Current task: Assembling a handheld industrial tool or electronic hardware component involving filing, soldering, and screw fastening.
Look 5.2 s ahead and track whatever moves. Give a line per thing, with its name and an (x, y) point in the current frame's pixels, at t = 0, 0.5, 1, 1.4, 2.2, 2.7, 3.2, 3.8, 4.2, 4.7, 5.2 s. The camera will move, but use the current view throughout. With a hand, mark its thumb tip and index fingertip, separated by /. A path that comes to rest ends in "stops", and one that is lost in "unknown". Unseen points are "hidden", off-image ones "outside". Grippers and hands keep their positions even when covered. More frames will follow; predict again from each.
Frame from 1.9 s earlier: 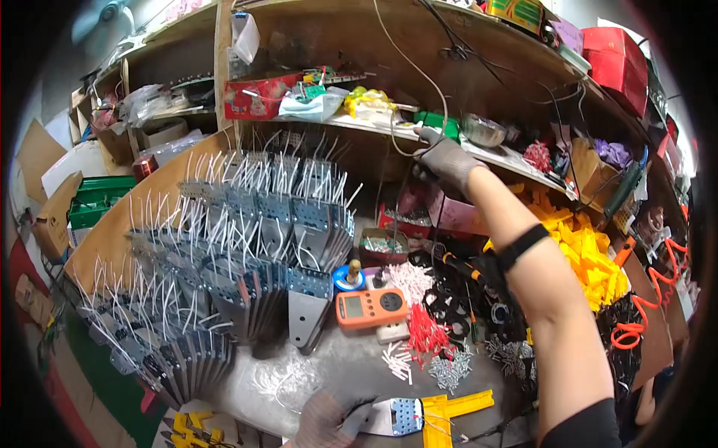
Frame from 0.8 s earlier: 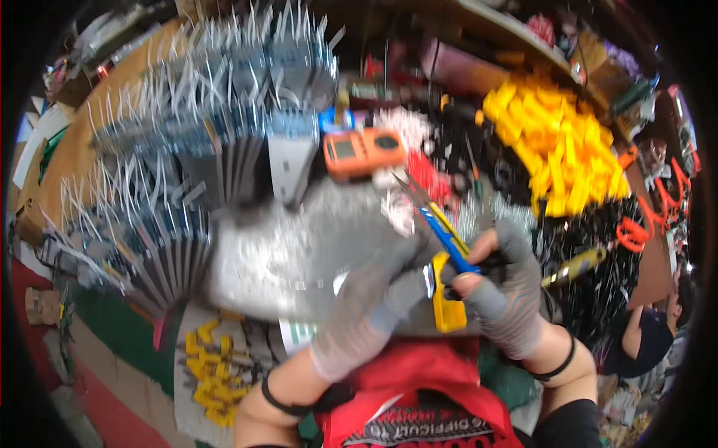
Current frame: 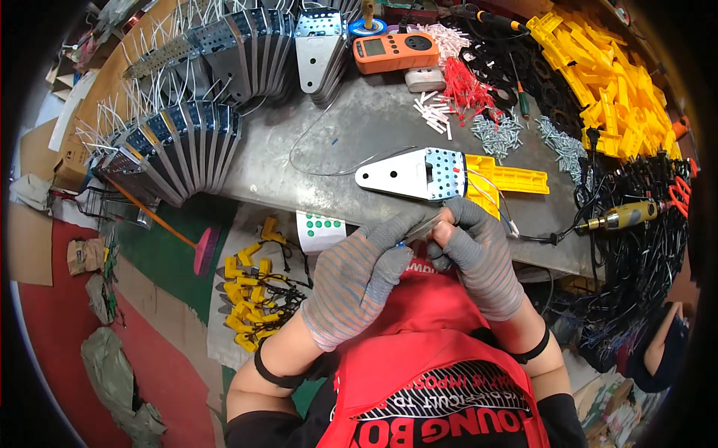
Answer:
blue and yellow snips: (411, 235) (429, 235) (429, 233) (425, 231) (337, 292) (329, 296) (332, 306) (335, 304) (336, 303) (333, 293) (343, 294)
left hand: (410, 254)/(419, 215) (424, 260)/(428, 221) (425, 256)/(433, 215) (420, 256)/(426, 216) (339, 311)/(341, 282) (328, 316)/(328, 287) (335, 321)/(327, 287) (337, 323)/(337, 291) (340, 323)/(341, 292) (332, 311)/(332, 282) (346, 312)/(343, 280)
right hand: (435, 230)/(432, 236) (443, 227)/(441, 224) (448, 216)/(444, 220) (441, 221)/(439, 229) (348, 283)/(358, 287) (347, 287)/(358, 289) (350, 290)/(361, 290) (357, 292)/(364, 286) (355, 292)/(362, 288) (357, 277)/(367, 283) (362, 276)/(370, 284)

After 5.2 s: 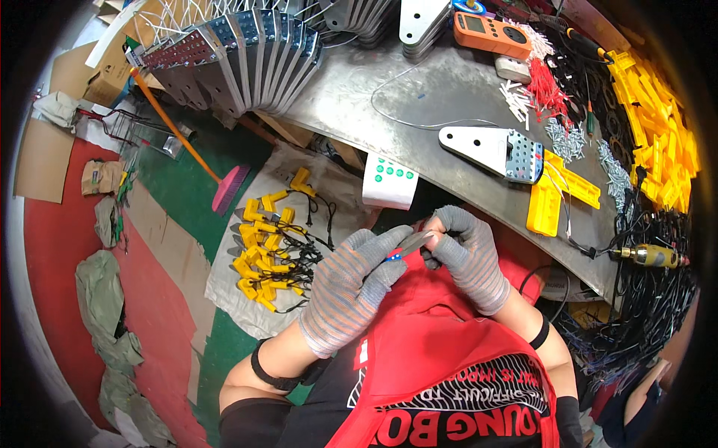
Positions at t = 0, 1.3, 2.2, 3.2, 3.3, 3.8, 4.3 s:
blue and yellow snips: (403, 249) (401, 251) (396, 259) (387, 229) (389, 229) (424, 234) (428, 234)
left hand: (404, 269)/(405, 235) (389, 280)/(395, 249) (383, 276)/(393, 245) (381, 248)/(391, 217) (386, 249)/(396, 218) (414, 251)/(421, 215) (422, 254)/(429, 222)
right hand: (424, 235)/(428, 246) (428, 244)/(432, 246) (422, 258)/(432, 250) (453, 221)/(450, 217) (455, 223)/(451, 219) (451, 225)/(449, 227) (450, 226)/(449, 227)

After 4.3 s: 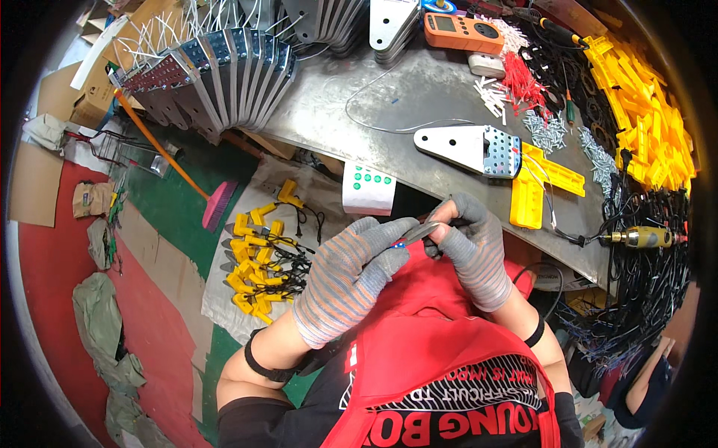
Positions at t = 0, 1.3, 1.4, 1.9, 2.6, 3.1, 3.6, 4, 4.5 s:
blue and yellow snips: (408, 237) (434, 227) (436, 225) (438, 222) (438, 225) (432, 224) (406, 210) (449, 213) outside
left hand: (404, 257)/(409, 225) (443, 244)/(435, 203) (443, 244)/(437, 203) (446, 243)/(442, 204) (443, 245)/(445, 209) (437, 246)/(436, 211) (409, 231)/(408, 199) (446, 232)/(444, 190) outside
right hand: (431, 227)/(430, 228) (459, 199)/(451, 208) (460, 200)/(453, 207) (459, 201)/(456, 205) (460, 205)/(460, 211) (457, 207)/(454, 211) (468, 200)/(457, 208) (484, 213)/(480, 210) (625, 278)/(601, 281)

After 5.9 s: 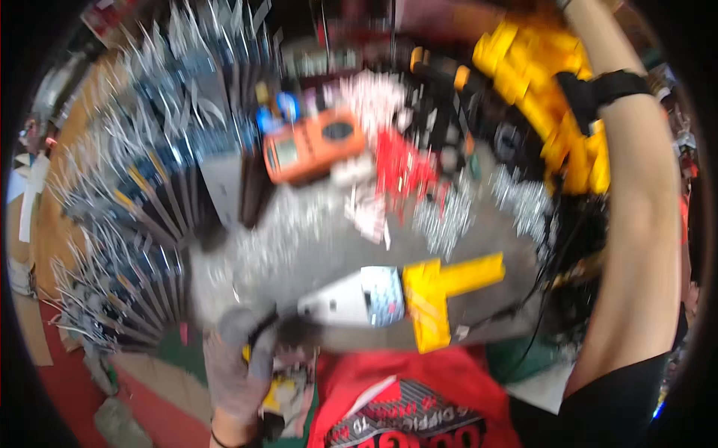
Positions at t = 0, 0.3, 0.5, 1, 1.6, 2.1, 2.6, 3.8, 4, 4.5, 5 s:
metal blade tool with yellow handle: (394, 296) (394, 296) (394, 296) (394, 288) (396, 297) (397, 312) stops
black and yellow soldering iron: (420, 60) (420, 60) (420, 60) (420, 60) (442, 56) (555, 277) (535, 282) (544, 304) (534, 297) stops
thin solder wire: (236, 303) (236, 303) (232, 300) (229, 284) (253, 289) (259, 305) (268, 306) (275, 308) (282, 306) (279, 318) (220, 306)
left hand: (272, 334)/(271, 313) (317, 322)/(322, 302) (313, 317)/(317, 301) (325, 264)/(321, 255) (359, 304)/(372, 288) (401, 310)/(419, 297) (410, 310)/(430, 299) (391, 330)/(402, 320) (404, 324)/(420, 312) (405, 326)/(435, 314) (287, 302)/(287, 279)

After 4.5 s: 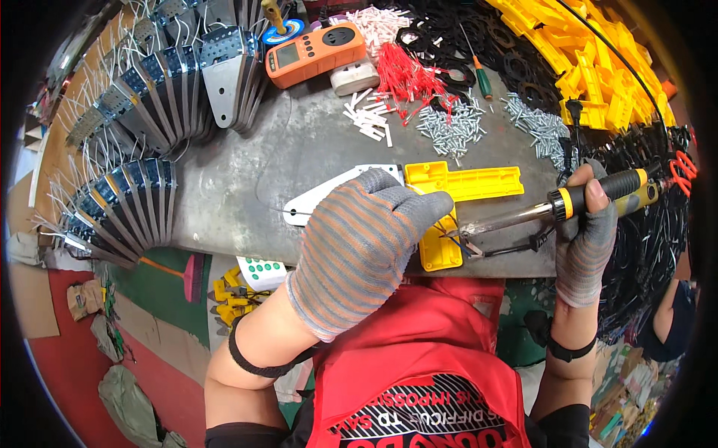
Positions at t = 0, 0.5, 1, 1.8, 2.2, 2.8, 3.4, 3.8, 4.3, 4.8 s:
metal blade tool with yellow handle: (398, 202) (398, 202) (398, 202) (386, 188) (401, 202) (396, 205) (397, 213) (401, 213) (400, 214) (395, 216)
black and yellow soldering iron: (563, 203) (564, 206) (622, 188) outside stops
thin solder wire: (258, 193) (207, 206) (215, 209) stops
left hand: (410, 227)/(446, 205) (278, 200)/(280, 171) (408, 243)/(431, 221) (428, 226)/(440, 204) (427, 227)/(436, 210) (423, 235)/(426, 206) (436, 223)/(439, 203) (434, 226)/(440, 203) (434, 229)/(443, 206) (436, 226)/(432, 210)
right hand: (594, 180)/(569, 181) (592, 183)/(567, 185) (640, 182)/(623, 164) (474, 60)/(465, 39) (468, 240)/(473, 235) (458, 229)/(472, 233) (478, 218)/(481, 220) (465, 214)/(466, 219) (464, 217)/(469, 224) (463, 226)/(470, 223)

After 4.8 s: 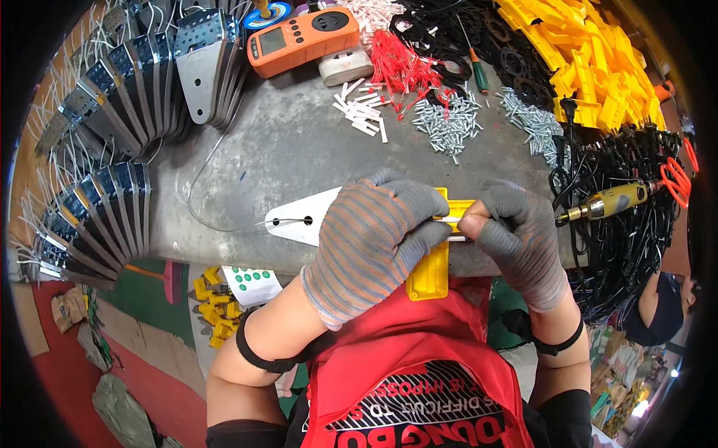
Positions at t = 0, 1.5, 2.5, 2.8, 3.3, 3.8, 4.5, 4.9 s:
metal blade tool with yellow handle: (395, 220) (412, 233) (409, 233) (405, 232) (386, 221) stops
left hand: (437, 229)/(433, 213) (416, 257)/(422, 247) (418, 239)/(420, 225) (422, 241)/(426, 220) (517, 192)/(544, 146) (567, 244)/(573, 199) (566, 234)/(569, 189) (550, 203)/(537, 140)
right hand: (464, 229)/(469, 224) (492, 177)/(482, 163) (641, 190)/(588, 203) (595, 222)/(552, 246) (464, 206)/(456, 236) (455, 164)/(437, 158) (449, 185)/(424, 151) (451, 275)/(423, 207)

